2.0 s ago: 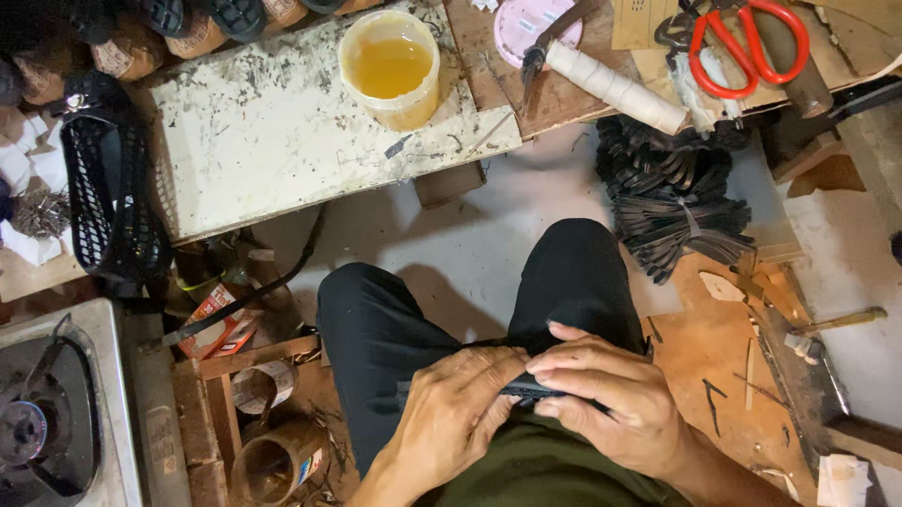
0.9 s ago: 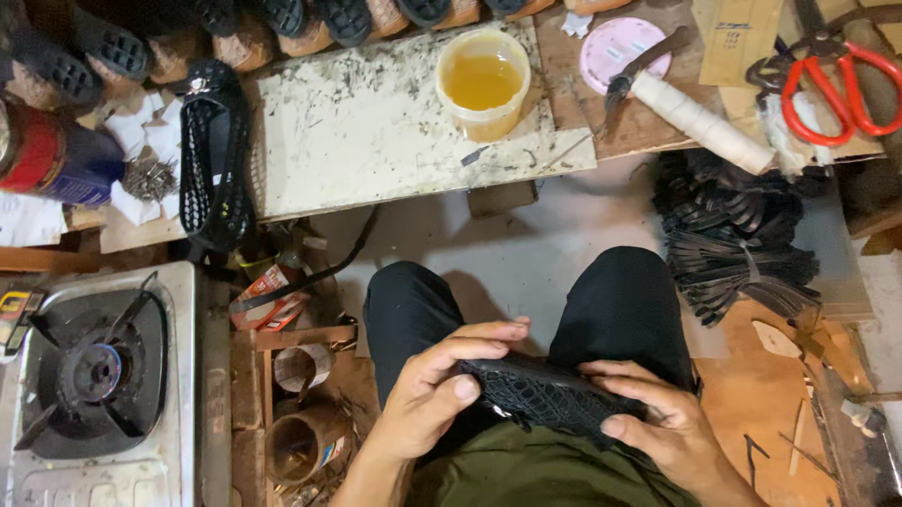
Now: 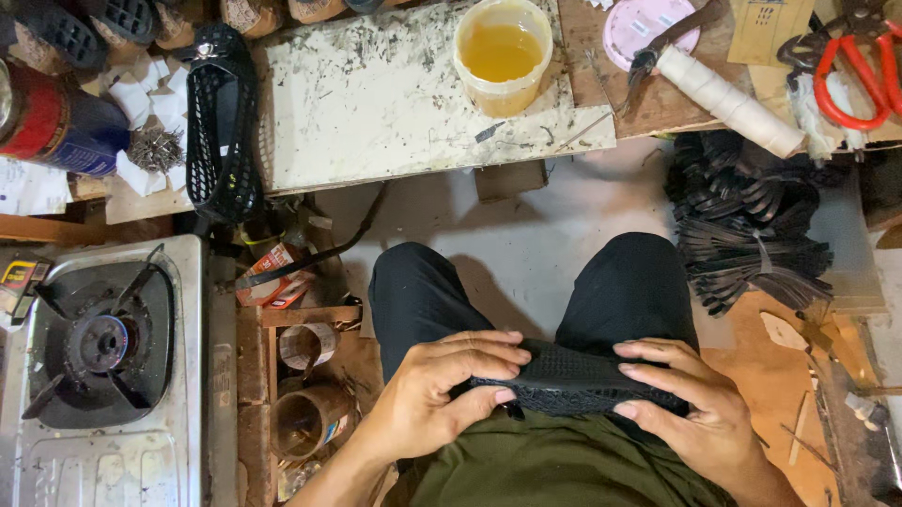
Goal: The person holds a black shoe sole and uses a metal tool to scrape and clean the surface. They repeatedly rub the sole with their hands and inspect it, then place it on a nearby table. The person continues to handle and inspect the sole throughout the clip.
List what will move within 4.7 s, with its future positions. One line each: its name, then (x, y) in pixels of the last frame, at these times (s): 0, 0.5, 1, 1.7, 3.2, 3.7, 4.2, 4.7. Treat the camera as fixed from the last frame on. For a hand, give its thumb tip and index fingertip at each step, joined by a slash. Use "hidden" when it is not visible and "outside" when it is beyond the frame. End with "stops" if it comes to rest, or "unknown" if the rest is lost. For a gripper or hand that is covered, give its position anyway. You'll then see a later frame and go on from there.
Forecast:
black mesh flat shoe with metal ornament: (575, 383) (566, 383) (563, 424) (570, 440) (570, 390) (589, 396) (561, 355) (548, 355)
left hand: (506, 401)/(510, 377) (487, 399)/(500, 368) (531, 428)/(544, 395) (526, 440)/(541, 413) (475, 390)/(493, 358) (498, 372)/(511, 359) (443, 298)/(468, 280) (432, 293)/(462, 305)
right hand: (624, 413)/(627, 371) (620, 409)/(623, 364) (576, 433)/(582, 392) (584, 456)/(586, 418) (674, 401)/(654, 355) (677, 396)/(652, 356) (691, 355)/(610, 336) (671, 345)/(586, 351)

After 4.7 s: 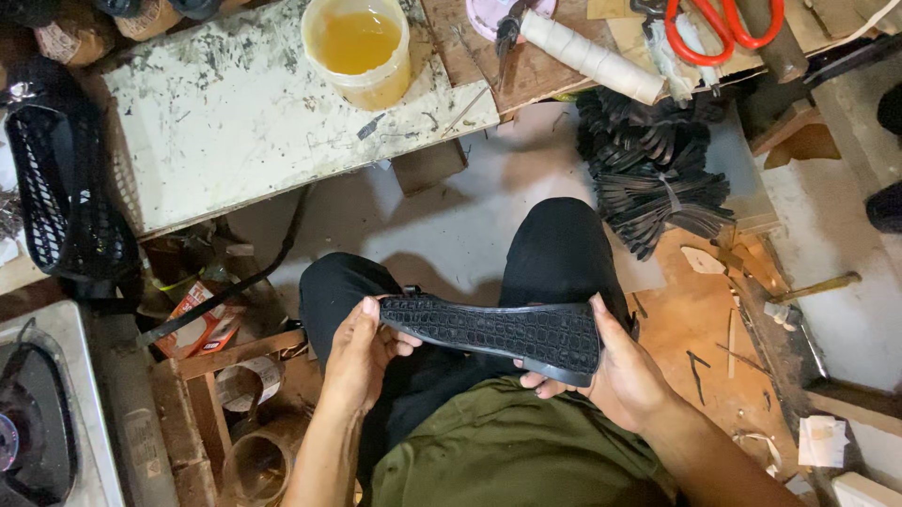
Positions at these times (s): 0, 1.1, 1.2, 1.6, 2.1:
black mesh flat shoe with metal ornament: (493, 335) (562, 374) (541, 371) (484, 346) (467, 356)
left hand: (366, 301)/(402, 305) (458, 480)/(492, 415) (479, 483)/(509, 401) (500, 377)/(493, 348) (491, 383)/(483, 356)
right hand: (602, 299)/(529, 322) (614, 377)/(572, 288) (571, 400)/(539, 307) (500, 368)/(519, 305) (495, 389)/(501, 321)

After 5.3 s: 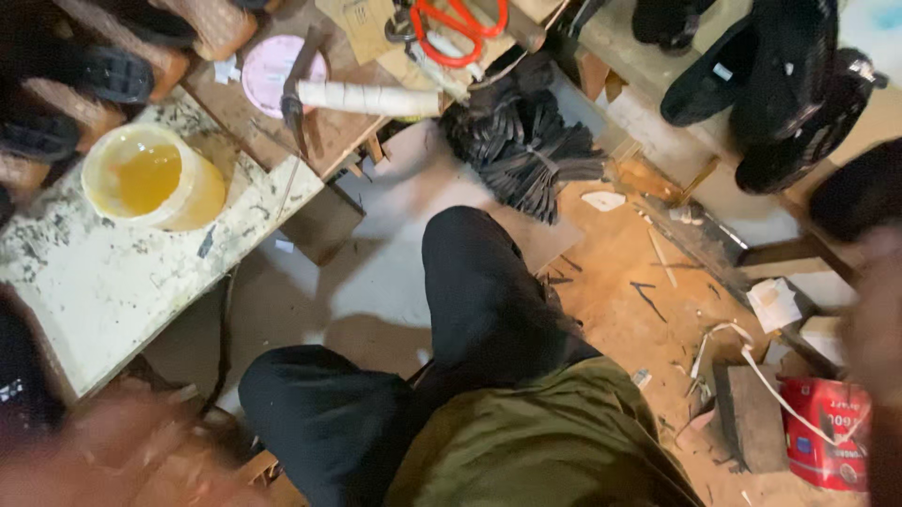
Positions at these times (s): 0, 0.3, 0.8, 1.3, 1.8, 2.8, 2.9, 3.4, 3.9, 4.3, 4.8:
black mesh flat shoe with metal ornament: (863, 190) (421, 315) (421, 389) (449, 420) (441, 457) (463, 384) (469, 383) (473, 390) (489, 390) (471, 390) (407, 390)
left hand: outside/(71, 322) (378, 305)/(453, 280) (416, 404)/(405, 334) (460, 432)/(444, 347) (461, 448)/(465, 370) (410, 432)/(402, 379) (414, 428)/(405, 379) (428, 422)/(422, 396) (423, 447)/(417, 401) (471, 436)/(433, 364) (408, 392)/(417, 365)
right hand: (764, 274)/(788, 244) (506, 413)/(499, 401) (522, 316)/(507, 300) (486, 373)/(457, 340) (487, 396)/(479, 383) (525, 344)/(512, 322) (527, 341)/(512, 321) (521, 362)/(507, 341) (547, 355)/(529, 319) (489, 360)/(484, 345) (501, 346)/(493, 324)

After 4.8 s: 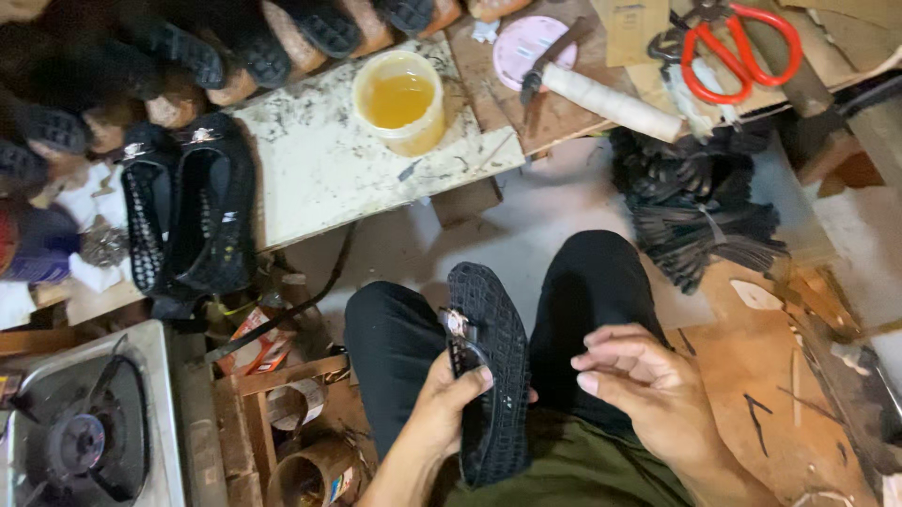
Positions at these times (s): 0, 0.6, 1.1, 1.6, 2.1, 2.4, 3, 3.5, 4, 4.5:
black mesh flat shoe with metal ornament: (488, 373) (495, 362) (514, 390) (524, 379) (503, 390) (521, 406) (527, 374) (517, 369) (503, 397) (541, 406)
left hand: (490, 376)/(506, 356) (423, 372)/(431, 288) (463, 385)/(467, 361) (426, 373)/(433, 350) (409, 371)/(422, 352) (423, 357)/(449, 350) (431, 351)/(468, 365) (409, 342)/(438, 324) (522, 433)/(499, 328) (578, 457)/(577, 364)
right hand: (590, 382)/(593, 358) (562, 414)/(552, 363) (590, 418)/(572, 373) (597, 400)/(587, 337) (573, 409)/(565, 368) (590, 372)/(564, 336) (611, 312)/(571, 333) (627, 326)/(569, 333) (570, 391)/(553, 359) (573, 418)/(564, 382)

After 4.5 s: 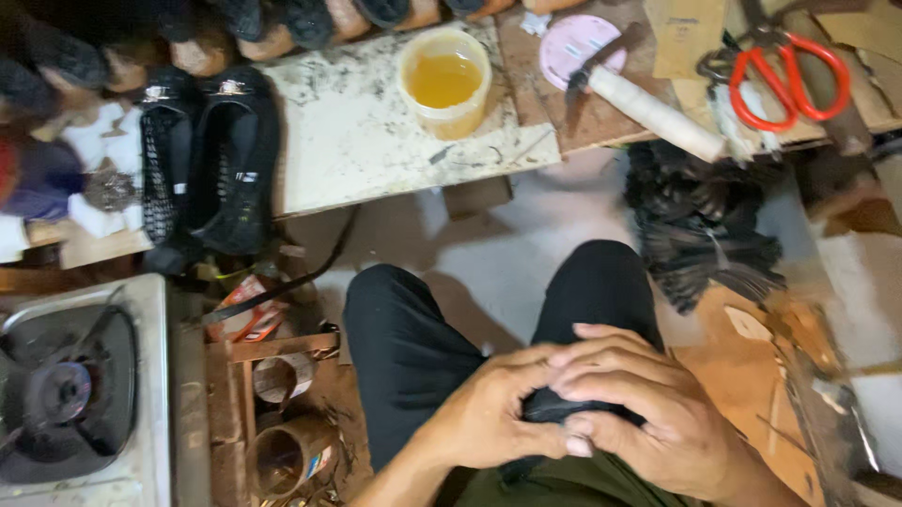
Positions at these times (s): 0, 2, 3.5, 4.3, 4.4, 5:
black mesh flat shoe with metal ornament: (571, 408) hidden (176, 165) stops
black mesh flat shoe with metal ornament: hidden outside (562, 382) (520, 408) (520, 397) (551, 396)
left hand: (575, 461)/(583, 371) (430, 301)/(426, 265) (464, 389)/(479, 341) (496, 397)/(504, 368) (495, 401)/(505, 350) (493, 445)/(496, 379)
right hand: (575, 423)/(572, 386) outside (677, 383)/(656, 363) (531, 431)/(538, 383) (540, 419)/(546, 381) (602, 396)/(586, 345)

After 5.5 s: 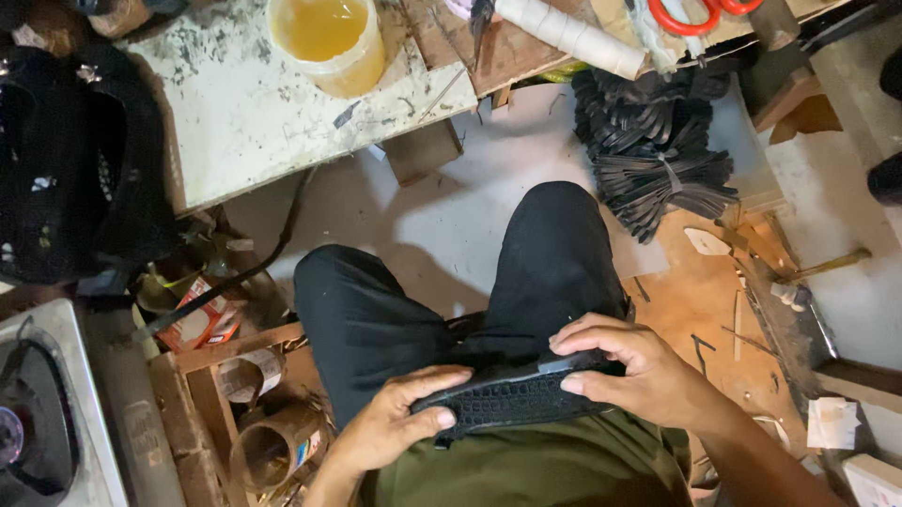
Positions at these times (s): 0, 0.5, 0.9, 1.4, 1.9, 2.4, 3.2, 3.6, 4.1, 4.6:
black mesh flat shoe with metal ornament: (514, 396) (508, 399) (501, 392) (505, 391) (528, 370) (539, 378) (539, 370) (529, 370) (530, 375) (529, 383)
left hand: (448, 418)/(464, 379) (442, 408)/(458, 370) (448, 410)/(460, 366) (455, 417)/(464, 368) (455, 390)/(462, 349) (468, 400)/(468, 369) (456, 389)/(459, 365) (451, 402)/(444, 355) (464, 414)/(460, 375) (454, 404)/(449, 386)
right hand: (573, 385)/(560, 353) (573, 400)/(564, 362) (555, 394)/(554, 357) (558, 387)/(557, 352) (588, 361)/(589, 333) (594, 373)/(596, 343) (608, 369)/(613, 338) (611, 362)/(605, 336) (605, 369)/(601, 342) (595, 379)/(590, 351)

